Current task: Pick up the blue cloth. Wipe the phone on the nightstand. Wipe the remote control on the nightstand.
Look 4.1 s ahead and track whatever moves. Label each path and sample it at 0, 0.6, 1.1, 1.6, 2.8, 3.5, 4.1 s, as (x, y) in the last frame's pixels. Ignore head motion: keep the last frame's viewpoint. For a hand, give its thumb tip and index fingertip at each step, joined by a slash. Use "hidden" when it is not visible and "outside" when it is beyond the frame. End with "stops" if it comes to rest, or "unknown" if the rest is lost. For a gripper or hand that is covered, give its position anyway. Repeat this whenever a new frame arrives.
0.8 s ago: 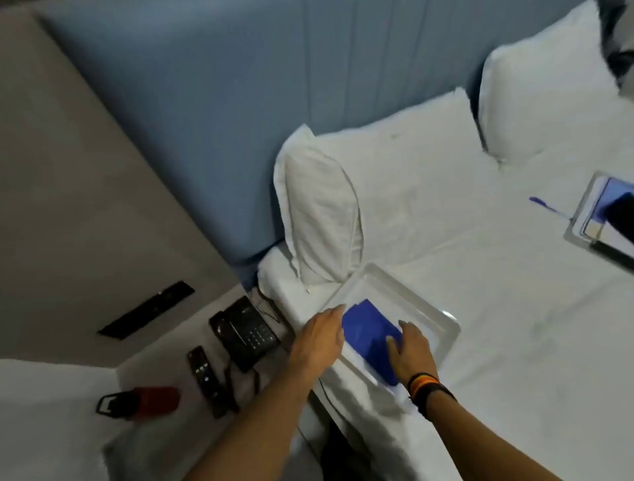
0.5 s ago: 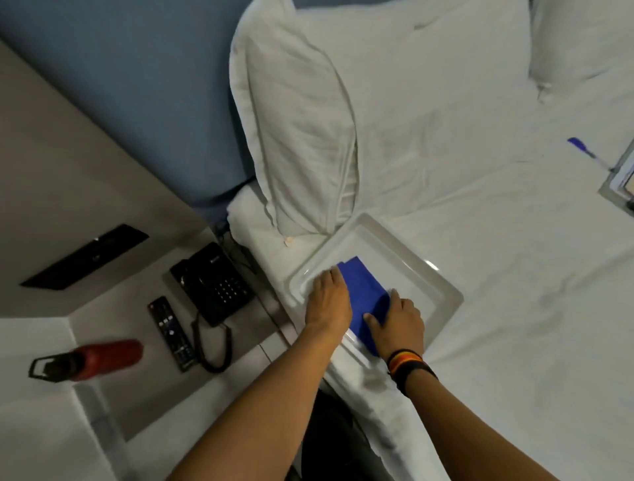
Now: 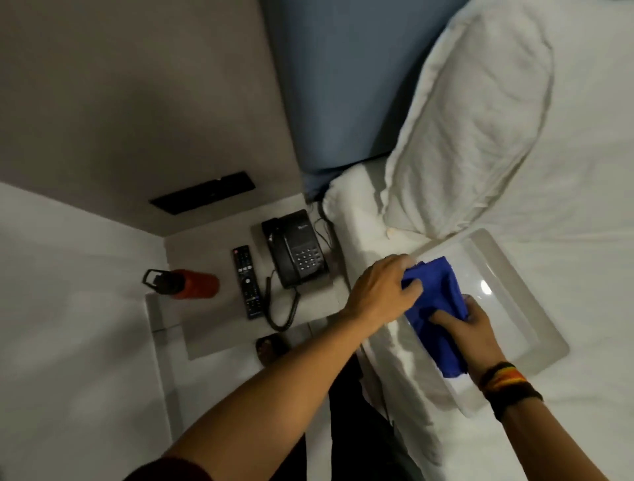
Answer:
blue cloth: (437, 312) (283, 220) (271, 251) (299, 320) (244, 267) (274, 335) (264, 320)
black remote control: (248, 282) (248, 282) (248, 282) (247, 277) (233, 292) (247, 272) (247, 272)
left hand: (415, 280)/(409, 275) (264, 282)/(269, 279) (272, 272)/(275, 274) (258, 290)/(238, 290) (191, 290)/(246, 302) (243, 276)/(252, 283) (209, 314)/(200, 314)
right hand: (429, 313)/(440, 304) (288, 225)/(288, 206) (290, 262)/(270, 247) (308, 307)/(290, 297) (254, 265)/(236, 247) (281, 323)/(259, 318) (271, 309)/(249, 301)

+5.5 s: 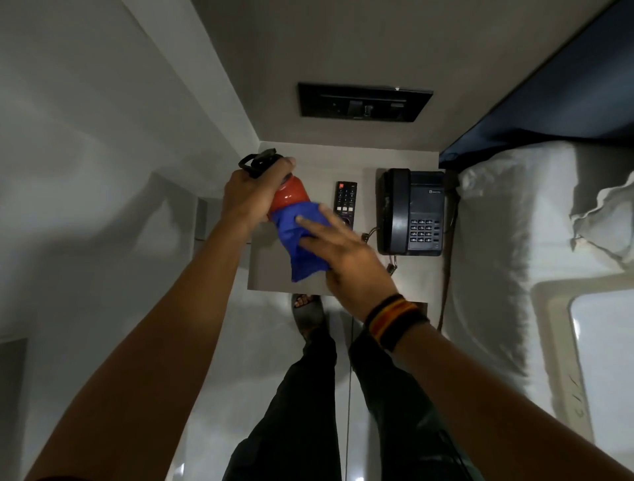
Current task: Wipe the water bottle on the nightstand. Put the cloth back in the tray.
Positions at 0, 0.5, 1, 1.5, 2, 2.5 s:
blue cloth: (300, 238) (356, 325) (361, 318) (490, 345) outside outside
red water bottle with black lid: (283, 192) (281, 207) (286, 214) stops
left hand: (291, 159)/(283, 170) (286, 190)/(274, 185) (311, 227)/(284, 211) (500, 280)/(478, 263) outside outside
right hand: (328, 261)/(300, 238) (378, 333)/(350, 309) (383, 304)/(374, 276) (505, 320)/(484, 298) outside outside

